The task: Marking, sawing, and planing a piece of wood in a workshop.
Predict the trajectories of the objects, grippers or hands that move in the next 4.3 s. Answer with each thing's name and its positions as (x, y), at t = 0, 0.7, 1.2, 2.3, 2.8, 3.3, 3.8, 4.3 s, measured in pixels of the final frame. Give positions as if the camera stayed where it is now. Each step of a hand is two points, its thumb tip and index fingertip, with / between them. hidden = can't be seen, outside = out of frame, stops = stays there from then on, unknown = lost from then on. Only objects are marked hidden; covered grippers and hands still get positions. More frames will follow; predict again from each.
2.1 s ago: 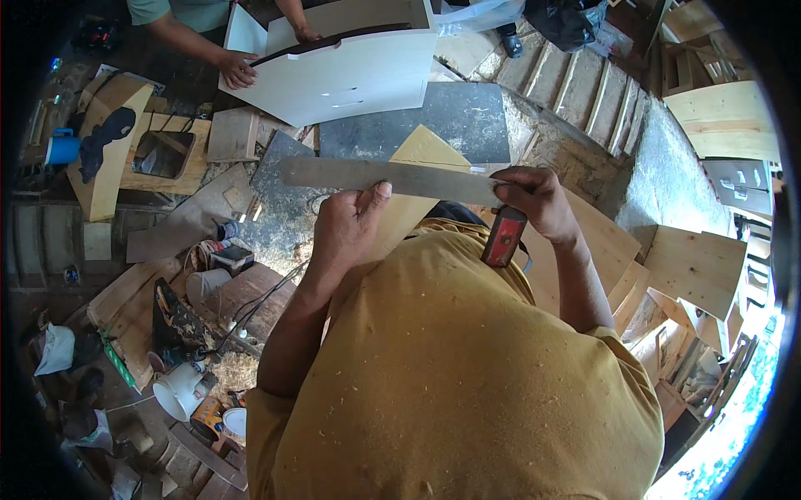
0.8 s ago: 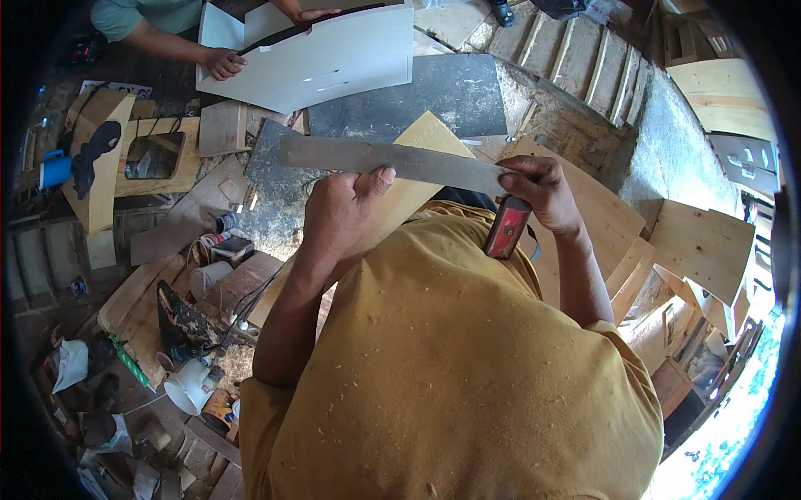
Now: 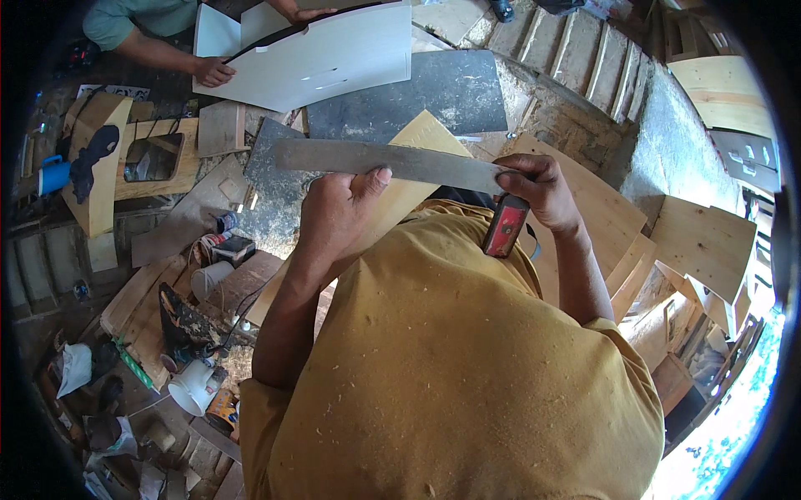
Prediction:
light wooden plank: (379, 215) (378, 215) (379, 215) (369, 222) (324, 235) (297, 277) (281, 288) (276, 283)
steel try square with red handle: (417, 164) (417, 160) (418, 157) (426, 165) (363, 170) (316, 213) (303, 226) (301, 225)
left hand: (386, 173)/(373, 172) (387, 168)/(369, 182) (389, 165)/(373, 172) (382, 171)/(370, 171) (314, 190)/(314, 194) (277, 244)/(285, 245) (260, 260)/(266, 266) (256, 254)/(261, 254)
right hand: (500, 178)/(489, 171) (502, 175)/(492, 167) (502, 174)/(491, 165) (531, 152)/(510, 155) (502, 240)/(495, 241) (464, 217)/(467, 203) (435, 226)/(436, 211) (444, 219)/(444, 206)

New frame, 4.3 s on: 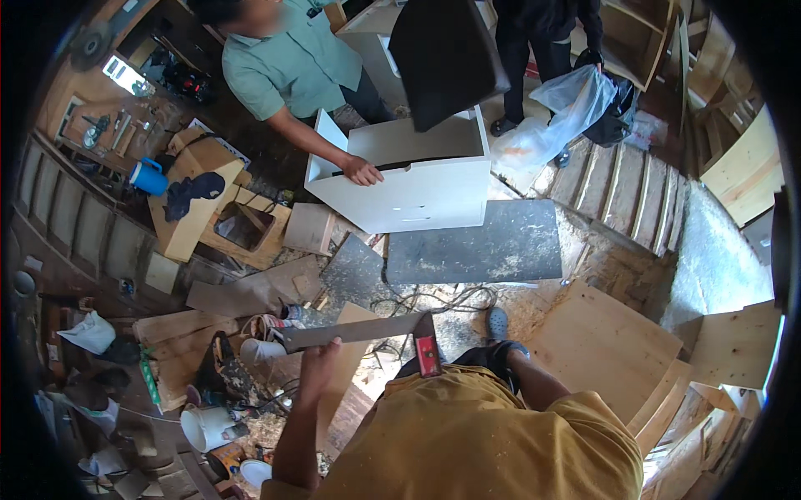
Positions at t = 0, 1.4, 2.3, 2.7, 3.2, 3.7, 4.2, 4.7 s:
light wooden plank: (343, 367) (319, 349) (317, 353) (319, 351) (324, 350) (328, 356) (403, 421) (429, 485)
steel try square with red handle: (378, 329) (362, 308) (359, 301) (357, 295) (373, 303) (379, 307) (408, 282) (323, 439)
dark marking pen: hidden (502, 314) (386, 289) (375, 285) (412, 303) hidden hidden hidden
left hand: (335, 339)/(336, 342) (334, 307)/(323, 318) (356, 304)/(330, 322) (356, 305)/(331, 320) (354, 307)/(336, 321) (350, 312)/(338, 323) (392, 399)/(397, 425) (405, 480)/(427, 479)
right hand: (493, 352)/(496, 341) (501, 314)/(495, 307) (389, 295)/(386, 286) (388, 295)/(381, 289) (421, 304)/(424, 304) (459, 301)/(463, 307) (469, 280)/(467, 281) (367, 391)/(368, 386)

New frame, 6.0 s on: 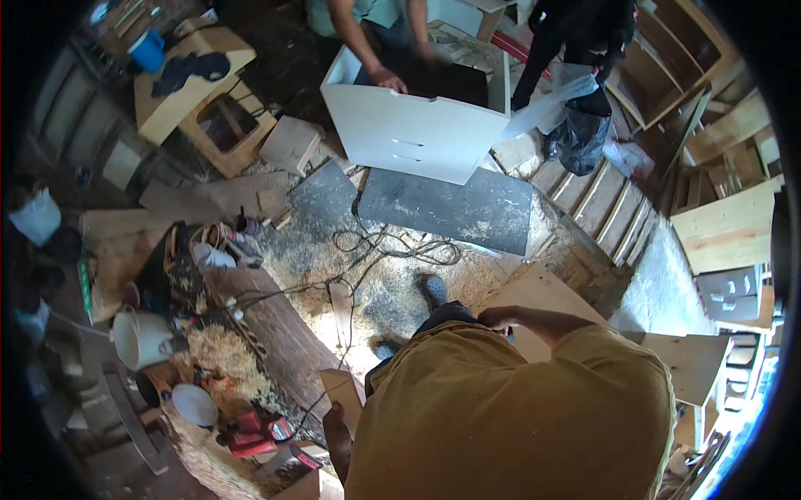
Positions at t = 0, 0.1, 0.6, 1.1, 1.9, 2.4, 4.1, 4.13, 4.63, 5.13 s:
light wooden plank: (345, 403) (352, 386) (370, 345) (353, 338) (350, 331) (350, 332) (275, 401) (271, 401) (227, 416) (185, 382)
left hand: (333, 394)/(347, 396) (340, 375)/(353, 381) (366, 321)/(372, 337) (339, 334)/(352, 342) (343, 327)/(345, 342) (336, 322)/(346, 336) (253, 356)/(253, 366) (249, 356)/(248, 366) (211, 358)/(204, 364) (185, 335)/(174, 338)
right hand: (484, 332)/(486, 336) (497, 334)/(496, 337) (516, 335)/(498, 329) (476, 294)/(472, 290) (482, 309)/(483, 304) (484, 314)/(484, 308) (390, 225)/(388, 225) (386, 228)/(384, 227) (320, 221)/(318, 220) (189, 233)/(179, 238)

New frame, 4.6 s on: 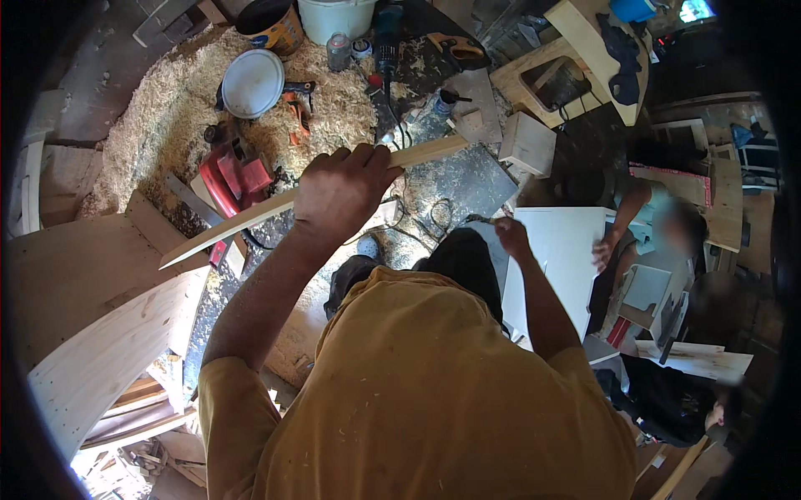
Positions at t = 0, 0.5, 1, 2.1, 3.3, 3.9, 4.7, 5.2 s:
light wooden plank: (300, 197) (337, 114) (434, 12) (432, 22) stops
hand saw with orange and black handle: (441, 30) (441, 30) (452, 17) (555, 75) (534, 69) (532, 73) (527, 68) (527, 69)
left hand: (395, 173)/(382, 159) (408, 112)/(401, 93) (480, 39)/(469, 23) (464, 45)/(461, 36) stops
right hand: (495, 227)/(494, 222) (479, 72)/(472, 58) (487, 58)/(487, 49) (576, 131)/(579, 129) (561, 120)/(556, 116) (553, 129)/(553, 116) (546, 124)/(548, 110) (546, 126)/(549, 112)

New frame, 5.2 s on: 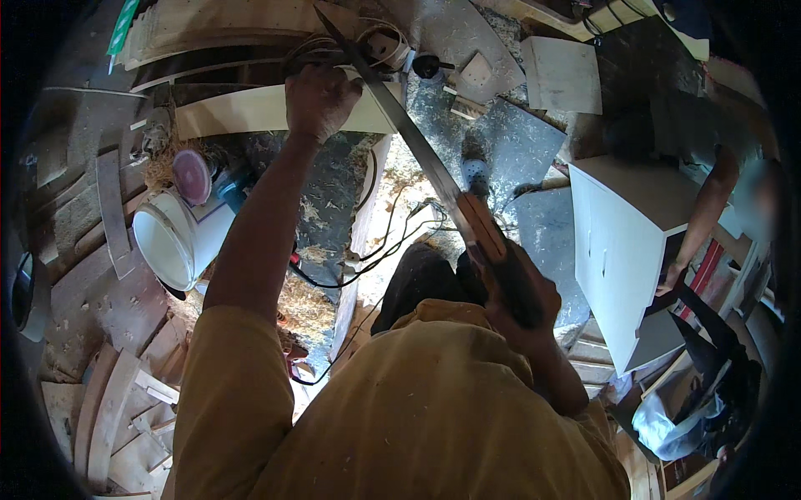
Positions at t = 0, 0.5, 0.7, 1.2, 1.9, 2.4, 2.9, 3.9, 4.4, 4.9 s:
hand saw with orange and black handle: (441, 179) (436, 170) (451, 194) (444, 181) (438, 173) (443, 187) (447, 183) (442, 142) (456, 149) (443, 138)
left hand: (358, 85)/(341, 88) (357, 85)/(342, 91) (357, 86)/(342, 93) (356, 87)/(339, 94) (358, 85)/(342, 88) (358, 84)/(343, 87) (358, 84)/(343, 88) (333, 71)/(328, 70) (330, 75)/(323, 81) (330, 75)/(324, 82)
right hand: (493, 307)/(512, 245) (488, 296)/(502, 235) (505, 318)/(520, 259) (496, 299)/(513, 238) (496, 300)/(509, 235) (492, 302)/(508, 243) (499, 292)/(515, 236) (506, 251)/(509, 198) (534, 258)/(535, 210) (524, 243)/(526, 191)

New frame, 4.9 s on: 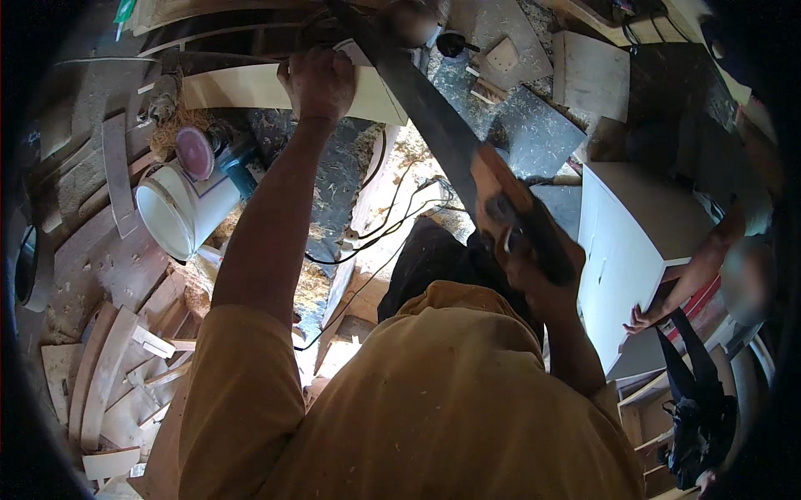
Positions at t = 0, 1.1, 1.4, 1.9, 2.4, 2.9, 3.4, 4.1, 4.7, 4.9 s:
hand saw with orange and black handle: (453, 140) (443, 124) (483, 203) (493, 216) (500, 236) (415, 99) (412, 106) (416, 89) (498, 177) (519, 212)
left hand: (344, 55)/(339, 61) (342, 57)/(338, 62) (339, 58)/(334, 62) (339, 56)/(334, 61) (350, 54)/(344, 56) (344, 49)/(338, 50) (342, 42)/(340, 39) (342, 42)/(336, 41) (338, 52)/(332, 54) (336, 55)/(330, 59)
right hand: (518, 261)/(530, 208) (506, 250)/(515, 212) (532, 308)/(550, 265) (535, 315)/(552, 279) (535, 330)/(555, 299) (496, 190)/(494, 173) (500, 173)/(505, 182) (500, 157)/(498, 159) (564, 281)/(570, 262) (570, 311)/(579, 272)

